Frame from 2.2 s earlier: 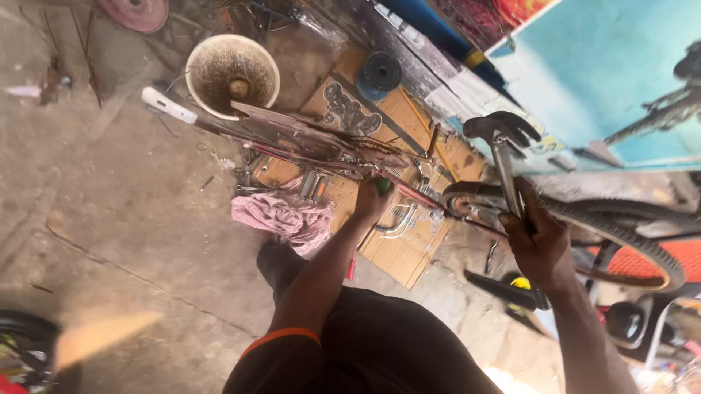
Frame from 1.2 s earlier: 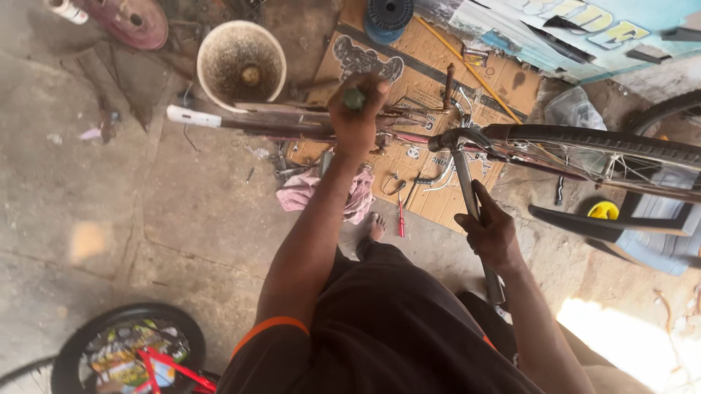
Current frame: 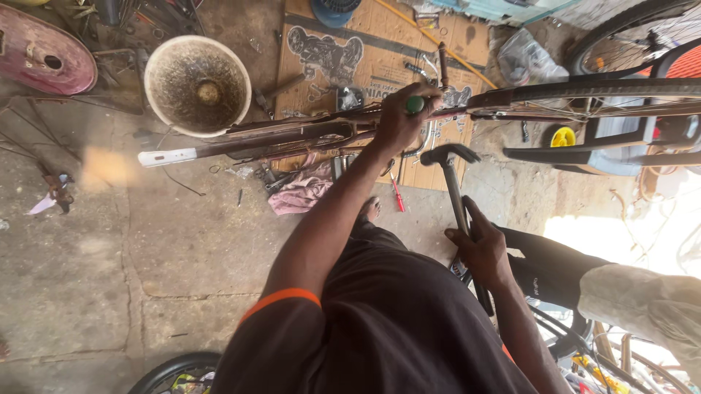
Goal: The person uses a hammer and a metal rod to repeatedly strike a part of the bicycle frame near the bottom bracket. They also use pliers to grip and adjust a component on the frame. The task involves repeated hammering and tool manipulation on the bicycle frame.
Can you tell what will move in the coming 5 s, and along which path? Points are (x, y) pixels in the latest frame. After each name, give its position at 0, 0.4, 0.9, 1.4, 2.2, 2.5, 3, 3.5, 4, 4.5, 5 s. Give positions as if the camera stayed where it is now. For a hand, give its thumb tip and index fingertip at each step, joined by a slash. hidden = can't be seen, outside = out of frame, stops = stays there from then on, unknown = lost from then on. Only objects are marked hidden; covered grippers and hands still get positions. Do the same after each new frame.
steel claw hammer: (457, 202) (539, 181) (670, 277) (496, 169) (473, 257) (475, 260) (461, 270) (432, 289) (466, 335) (411, 253) (427, 266)
green-handled screwdriver: (412, 106) (417, 127) (416, 121) (383, 126) (417, 169) (425, 168) (413, 162) (410, 166) (413, 163) (399, 168) (407, 166)
left hand: (439, 102)/(439, 95) (442, 119)/(441, 113) (439, 109)/(441, 103) (408, 122)/(402, 118) (435, 202)/(443, 200) (443, 198)/(446, 194) (430, 192)/(431, 187) (420, 195)/(427, 191) (427, 183)/(431, 181) (410, 187)/(413, 184) (420, 192)/(422, 189)
right hand: (450, 234)/(469, 199) (501, 224)/(523, 191) (558, 227)/(557, 223) (498, 196)/(507, 163) (460, 278)/(481, 259) (462, 279)/(481, 262) (442, 288)/(465, 273) (395, 302)/(436, 297) (416, 327)/(447, 325) (384, 263)/(418, 256) (395, 276)/(433, 273)

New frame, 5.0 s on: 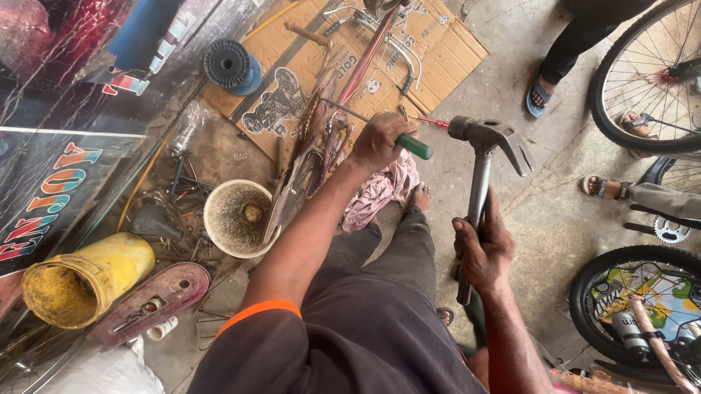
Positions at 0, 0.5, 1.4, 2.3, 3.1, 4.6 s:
steel claw hammer: (479, 188) (487, 204) (492, 200) (592, 269) (420, 174) (461, 205)
green-handled screwdriver: (381, 129) (390, 123) (376, 134) (360, 130) (355, 117) (380, 198)
left hand: (415, 134)/(414, 129) (421, 122)/(420, 117) (410, 138)/(406, 135) (386, 121)/(385, 118) (380, 111)/(383, 102) (401, 212)/(393, 210)
right hand: (459, 225)/(492, 187) (459, 236)/(494, 208) (461, 238)/(497, 208) (494, 281)/(516, 260) (423, 214)/(435, 176) (447, 243)/(474, 201)

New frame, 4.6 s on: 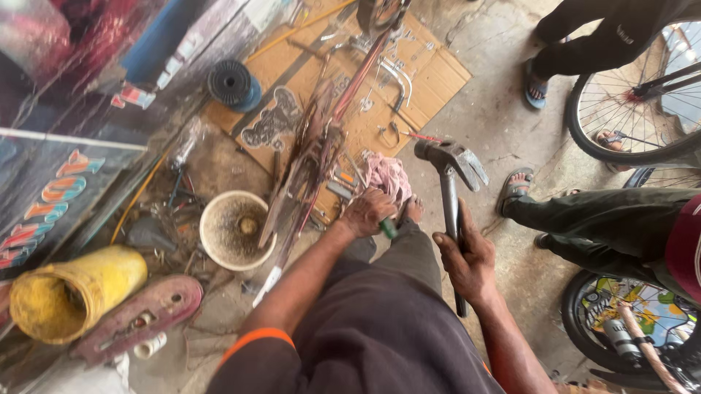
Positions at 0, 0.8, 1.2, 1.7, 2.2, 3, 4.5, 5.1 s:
steel claw hammer: (449, 202) (448, 191) (453, 190) (465, 190) (474, 198) (414, 161) (319, 262) (259, 341)
green-handled screwdriver: (373, 204) (364, 142) (362, 139) (355, 139) (365, 134) (357, 115) (264, 362) (244, 386)
left hand: (394, 217)/(386, 215) (395, 153)/(394, 152) (390, 141)/(386, 148) (381, 139)/(381, 137) (396, 141)/(394, 139) (390, 105)/(384, 110) (234, 386)/(243, 376) outside
right hand: (438, 238)/(462, 199) (439, 227)/(461, 186) (444, 228)/(467, 189) (446, 226)/(461, 201) (451, 232)/(482, 195) (416, 194)/(431, 157) (339, 275)/(337, 263) (287, 346)/(279, 329)

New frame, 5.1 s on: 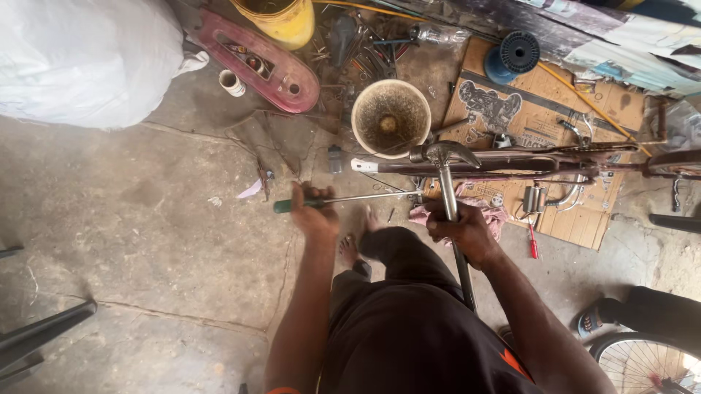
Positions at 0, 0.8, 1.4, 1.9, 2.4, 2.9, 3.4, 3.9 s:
steel claw hammer: (449, 200) (394, 172) (382, 167) (374, 102) (347, 113) (352, 108) stops
green-handled screwdriver: (334, 199) (324, 146) (339, 134) (340, 126) (348, 93) stops
left hand: (291, 186)/(305, 188) (300, 120)/(318, 132) (310, 117)/(323, 129) (320, 123)/(331, 130) (336, 154)/(338, 161) (337, 145)/(343, 154) stops
right hand: (431, 224)/(426, 208) (381, 194)/(379, 189) (365, 178)/(365, 175) (364, 107)/(369, 110) (346, 120)/(351, 115) (378, 87)/(373, 88) unknown

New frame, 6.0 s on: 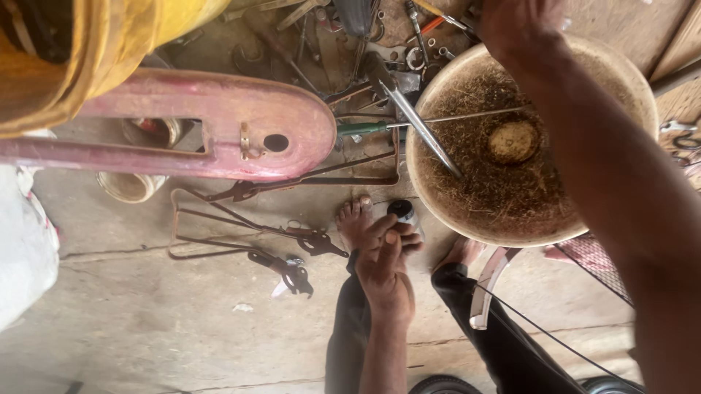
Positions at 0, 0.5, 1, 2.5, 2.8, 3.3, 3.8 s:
dark-handled pliers: hidden (453, 248) (408, 212) (413, 205) (413, 206) (409, 209) (371, 206)
short metal rod: hidden (500, 216) (460, 172) (432, 153) (432, 167) (434, 176) (401, 141)
left hand: (391, 234)/(394, 218) (427, 247)/(417, 223) (418, 252)/(419, 230) (431, 263)/(434, 226) (427, 259)/(429, 222) (413, 244)/(407, 233) (412, 241)/(384, 206)
right hand: outside/(498, 0) (485, 238)/(476, 246) (451, 167)/(443, 170) (463, 165)/(436, 143) (463, 177)/(425, 160) (453, 185)/(435, 170) (434, 128)/(436, 123)

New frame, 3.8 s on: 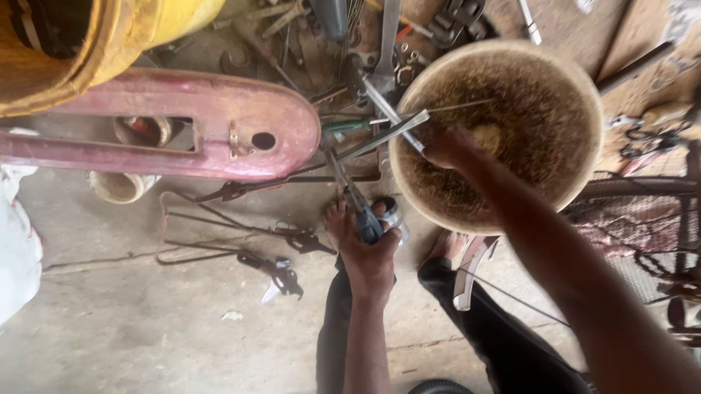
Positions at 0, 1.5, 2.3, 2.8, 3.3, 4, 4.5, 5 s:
steel claw hammer: (394, 118) outside outside outside outside outside outside outside
dark-handled pliers: (356, 200) (515, 317) outside outside outside outside outside outside
short metal rod: (381, 138) (617, 277) outside outside outside outside outside outside
left hand: (397, 232)/(368, 201) (495, 383)/(489, 340) outside outside outside outside outside outside
right hand: (412, 129)/(414, 125) outside outside outside outside outside outside outside

